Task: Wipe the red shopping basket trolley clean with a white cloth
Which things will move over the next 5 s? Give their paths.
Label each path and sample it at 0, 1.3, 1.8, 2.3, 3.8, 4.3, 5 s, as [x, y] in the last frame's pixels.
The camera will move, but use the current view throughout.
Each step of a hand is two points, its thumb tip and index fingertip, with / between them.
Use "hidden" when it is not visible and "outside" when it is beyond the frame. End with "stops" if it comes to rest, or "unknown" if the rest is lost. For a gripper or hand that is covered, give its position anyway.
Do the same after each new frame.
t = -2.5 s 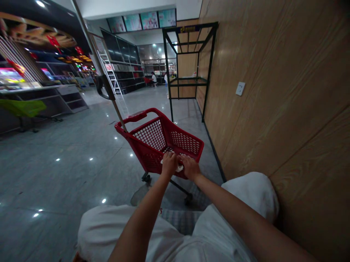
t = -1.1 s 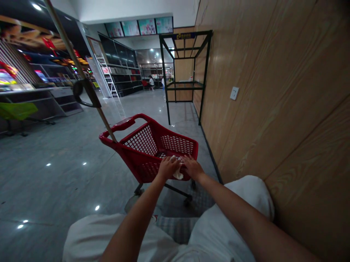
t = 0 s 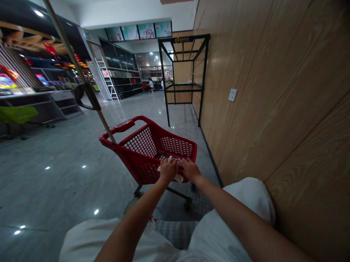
red shopping basket trolley with pole: [151, 154] [158, 154] [162, 155] stops
white cloth: [173, 172] [151, 163] [163, 164] [165, 164] [171, 165] [145, 159] [166, 166]
left hand: [178, 163]/[176, 164] [152, 156]/[152, 156] [167, 158]/[167, 158] [166, 159]/[168, 155] [172, 160]/[173, 155] [146, 159]/[151, 151] [167, 159]/[167, 158]
right hand: [181, 168]/[177, 159] [189, 167]/[186, 158] [176, 175]/[174, 157] [183, 173]/[180, 155] [178, 177]/[176, 158] [183, 173]/[180, 155] [182, 176]/[179, 157]

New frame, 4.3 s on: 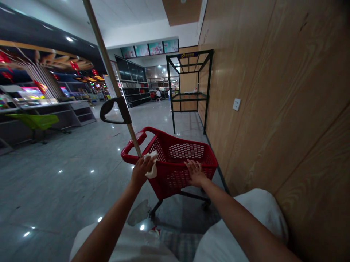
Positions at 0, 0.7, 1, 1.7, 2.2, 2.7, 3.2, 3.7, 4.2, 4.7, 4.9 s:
red shopping basket trolley with pole: [171, 162] [170, 162] [169, 162] [168, 162] [169, 162] [168, 162] [177, 158] [187, 151] [193, 153] stops
white cloth: [151, 165] [171, 173] [167, 171] [167, 173] [163, 171] [167, 169] [132, 151] [158, 146] [178, 150] [171, 144] [173, 144]
left hand: [153, 165]/[157, 157] [172, 166]/[172, 165] [169, 163]/[166, 165] [168, 167]/[168, 165] [162, 168]/[168, 161] [166, 168]/[173, 162] [127, 160]/[135, 154] [167, 154]/[170, 152] [183, 147]/[182, 143] [174, 143]/[174, 135] unknown
right hand: [188, 181]/[185, 163] [187, 183]/[184, 164] [183, 185]/[182, 165] [183, 184]/[182, 165] [186, 183]/[183, 165] [185, 182]/[182, 165] [197, 169]/[194, 156] [169, 153]/[167, 144] [192, 151]/[190, 155] [186, 154]/[188, 149] [191, 156]/[192, 151]

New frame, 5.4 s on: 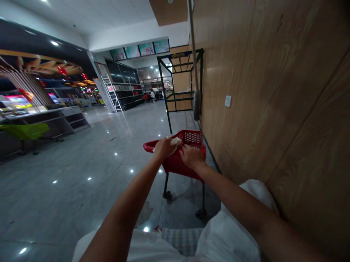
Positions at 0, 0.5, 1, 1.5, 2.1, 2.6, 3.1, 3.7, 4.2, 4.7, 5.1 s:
red shopping basket trolley with pole: [182, 153] [177, 153] [176, 153] [176, 152] [177, 153] [178, 154] [178, 152] [176, 154] [174, 158] [175, 156] [176, 159]
white cloth: [172, 143] [168, 143] [166, 143] [168, 143] [166, 144] [154, 148] [160, 154] [170, 160] [172, 159] [176, 156] [176, 161]
left hand: [176, 143]/[171, 141] [171, 142]/[168, 145] [170, 141]/[166, 145] [171, 141]/[166, 142] [170, 143]/[166, 144] [158, 143]/[155, 146] [166, 145]/[162, 149] [172, 154]/[171, 158] [172, 153]/[172, 156] [175, 153]/[176, 154] [177, 158]/[178, 156]
right hand: [180, 150]/[182, 146] [177, 149]/[179, 141] [177, 149]/[181, 152] [178, 150]/[181, 153] [179, 151]/[182, 153] [183, 150]/[186, 155] [188, 143]/[184, 141] [184, 147]/[183, 151] [187, 153]/[187, 155] [185, 159]/[186, 155] [200, 155]/[204, 158]

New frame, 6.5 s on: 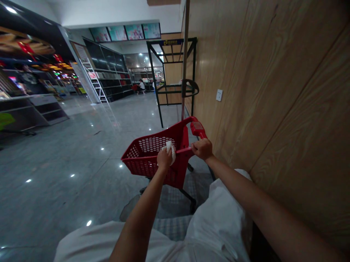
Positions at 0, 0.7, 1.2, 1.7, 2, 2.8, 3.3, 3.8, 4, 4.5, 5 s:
red shopping basket trolley with pole: [163, 152] [161, 153] [161, 152] [160, 152] [160, 152] [158, 156] stops
white cloth: hidden [178, 153] [176, 153] [165, 154] [176, 153] [158, 160] [173, 154] [167, 156] [168, 156] [164, 158] [153, 162]
right hand: [191, 144]/[194, 148] [190, 144]/[193, 148] [189, 144]/[192, 148] [188, 145]/[191, 149] [189, 145]/[192, 149] [188, 145]/[190, 149] [187, 145]/[189, 149] [184, 145]/[186, 150] [183, 146]/[186, 150] [183, 146]/[186, 150] [186, 145]/[189, 149]

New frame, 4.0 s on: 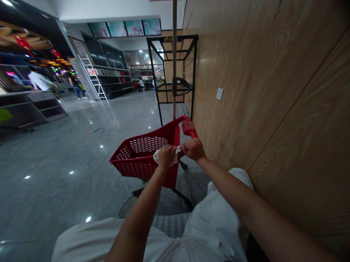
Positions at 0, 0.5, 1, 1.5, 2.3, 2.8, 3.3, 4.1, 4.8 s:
white cloth: [166, 154] [162, 157] [151, 160] [145, 164] [152, 163] [168, 159] [168, 159] [171, 159] [167, 160]
left hand: [174, 148]/[175, 150] [175, 147]/[174, 150] [160, 151]/[161, 155] [155, 154]/[154, 159] [161, 155]/[161, 158] [176, 150]/[175, 155] [184, 147]/[183, 148] [181, 150]/[181, 153] [175, 150]/[174, 155]
right hand: [182, 144]/[185, 149] [181, 145]/[184, 149] [185, 143]/[187, 148] [190, 143]/[193, 148] [192, 142]/[195, 147] stops

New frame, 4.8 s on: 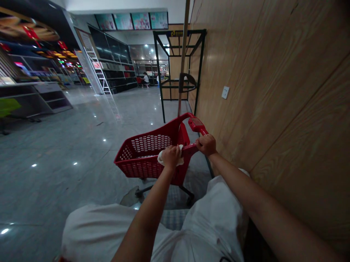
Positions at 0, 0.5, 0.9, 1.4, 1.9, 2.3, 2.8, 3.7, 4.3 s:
white cloth: [169, 156] [174, 153] [152, 161] [163, 159] [162, 156] [144, 160] [169, 154] [147, 160] [161, 158]
left hand: [177, 147]/[177, 151] [191, 144]/[189, 146] [162, 150]/[161, 155] [170, 149]/[167, 152] [174, 144]/[173, 148] [153, 149]/[152, 154] [180, 150]/[174, 150] [159, 155]/[155, 156] [172, 153]/[169, 151]
right hand: [196, 140]/[199, 145] [194, 140]/[196, 145] [192, 140]/[195, 145] [189, 140]/[191, 145] [188, 140]/[190, 145] [188, 140]/[190, 145] [189, 140]/[192, 144] stops

